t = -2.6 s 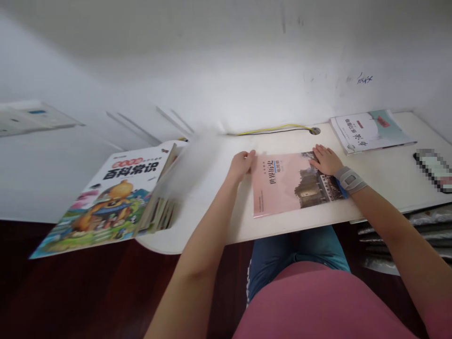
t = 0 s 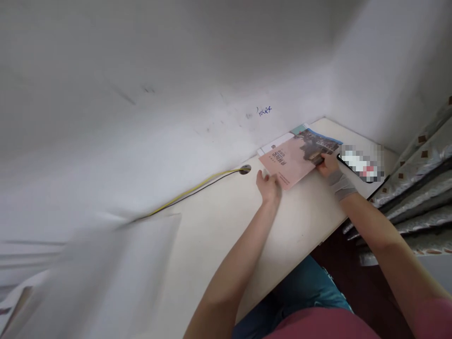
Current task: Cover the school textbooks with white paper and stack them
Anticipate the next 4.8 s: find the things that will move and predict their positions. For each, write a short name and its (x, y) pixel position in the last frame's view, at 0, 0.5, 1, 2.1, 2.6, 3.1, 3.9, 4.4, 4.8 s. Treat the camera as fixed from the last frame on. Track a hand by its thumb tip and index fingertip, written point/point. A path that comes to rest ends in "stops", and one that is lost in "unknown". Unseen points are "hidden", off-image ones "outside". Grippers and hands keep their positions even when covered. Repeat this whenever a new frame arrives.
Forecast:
clear plastic book cover: hidden hidden hidden (161, 253) (218, 224) (199, 244) (236, 240) stops
white cartoon encyclopedia book: (11, 306) (11, 306) (11, 306) (11, 306) (11, 306) (11, 306) (11, 306) outside outside
right hand: (317, 148)/(313, 145) (313, 140)/(315, 137) (293, 162)/(295, 152) (244, 232)/(239, 217) unknown

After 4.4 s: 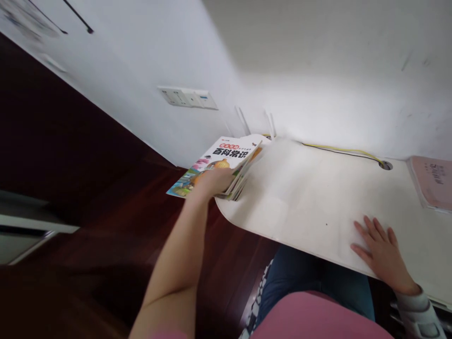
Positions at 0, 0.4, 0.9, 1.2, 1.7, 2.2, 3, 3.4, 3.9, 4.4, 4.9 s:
clear plastic book cover: (314, 200) (314, 200) (314, 200) (314, 200) (314, 200) (314, 200) (314, 200) (314, 200) (381, 211) (379, 210) (373, 206)
white cartoon encyclopedia book: (218, 166) (259, 181) (309, 198) (302, 198) (303, 198) (305, 199) (308, 199) (306, 199) (312, 202) stops
right hand: (355, 244)/(355, 222) (352, 242)/(353, 221) (350, 242)/(352, 221) (350, 241)/(352, 220) (336, 249)/(340, 222) (331, 250)/(332, 226) (317, 225)/(315, 233) (351, 229)/(343, 238) (384, 245)/(386, 226) (392, 245)/(385, 227) (383, 258)/(386, 235)

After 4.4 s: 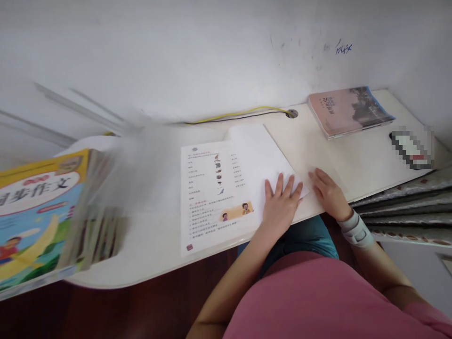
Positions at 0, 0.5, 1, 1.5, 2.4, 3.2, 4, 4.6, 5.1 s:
clear plastic book cover: (307, 158) (303, 157) (305, 155) (308, 155) (312, 160) (317, 159) (320, 154) stops
white cartoon encyclopedia book: (237, 188) (237, 186) (241, 185) (247, 186) (248, 188) (251, 189) (253, 186) stops
left hand: (300, 201)/(303, 185) (305, 204)/(302, 185) (311, 206)/(306, 184) (323, 212)/(314, 186) (306, 199)/(301, 170) (306, 193)/(294, 165) (308, 190)/(297, 162) unknown
right hand: (316, 187)/(308, 175) (314, 200)/(311, 180) (314, 207)/(315, 182) (314, 208)/(316, 180) (315, 202)/(312, 183) (324, 175)/(319, 157) (322, 176)/(317, 159) stops

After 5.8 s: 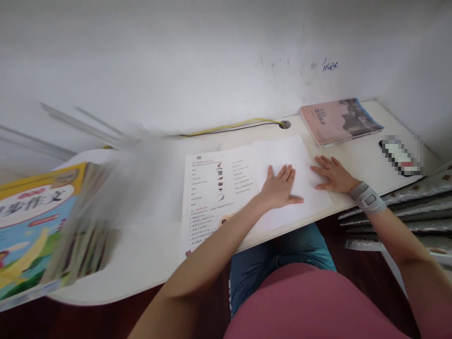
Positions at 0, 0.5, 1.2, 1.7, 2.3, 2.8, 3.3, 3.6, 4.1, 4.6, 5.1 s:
left hand: (305, 197)/(296, 169) (309, 195)/(300, 161) (302, 190)/(291, 165) (308, 191)/(298, 165) (195, 194)/(184, 184) (206, 194)/(207, 183) (201, 209)/(208, 202) (143, 238)/(111, 216) (216, 211)/(200, 196) (203, 214)/(188, 199) (201, 213)/(188, 200)
right hand: (316, 187)/(310, 167) (316, 187)/(311, 167) (313, 185)/(315, 161) (316, 184)/(316, 160) (320, 181)/(315, 164) (287, 212)/(284, 187) (286, 217)/(284, 191) (289, 217)/(285, 192) (291, 216)/(284, 191) (286, 219)/(283, 191) (289, 218)/(287, 190)

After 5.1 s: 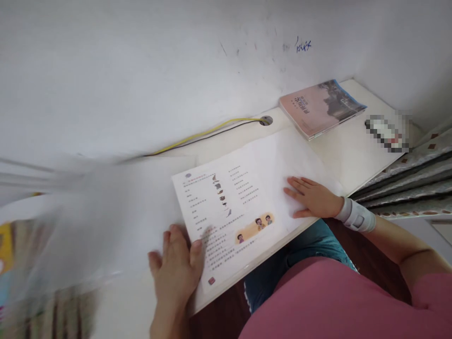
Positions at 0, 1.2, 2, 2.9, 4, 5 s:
white cartoon encyclopedia book: (254, 202) (251, 210) (300, 180) (296, 178) (288, 190) (292, 178)
left hand: (195, 240)/(175, 228) (197, 229)/(190, 215) (272, 207)/(259, 191) (275, 208)/(264, 193) (292, 204)/(288, 213) (299, 202)/(295, 216)
right hand: (294, 219)/(285, 190) (267, 243)/(265, 210) (329, 168)/(315, 163) (328, 167)/(322, 155) (295, 209)/(288, 175) unknown

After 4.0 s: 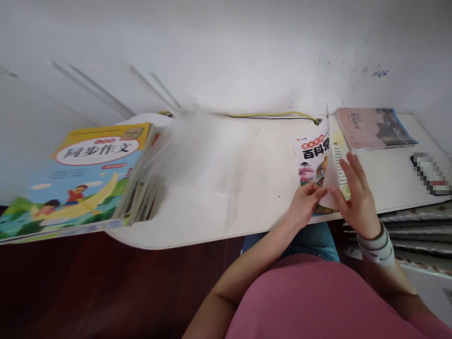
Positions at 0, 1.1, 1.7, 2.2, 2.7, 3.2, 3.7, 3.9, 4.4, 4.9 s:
clear plastic book cover: (265, 174) (265, 174) (255, 172) (250, 175) (250, 175) stops
white cartoon encyclopedia book: (329, 175) (331, 171) (317, 173) (308, 174) (314, 177) (314, 178) stops
left hand: (327, 188)/(317, 197) (330, 193)/(321, 204) (272, 200)/(258, 181) (270, 206)/(261, 184) (270, 206)/(264, 187) (269, 206)/(266, 187) (271, 205)/(267, 185) (270, 205)/(268, 186) (268, 206)/(270, 187) (270, 207)/(275, 197)

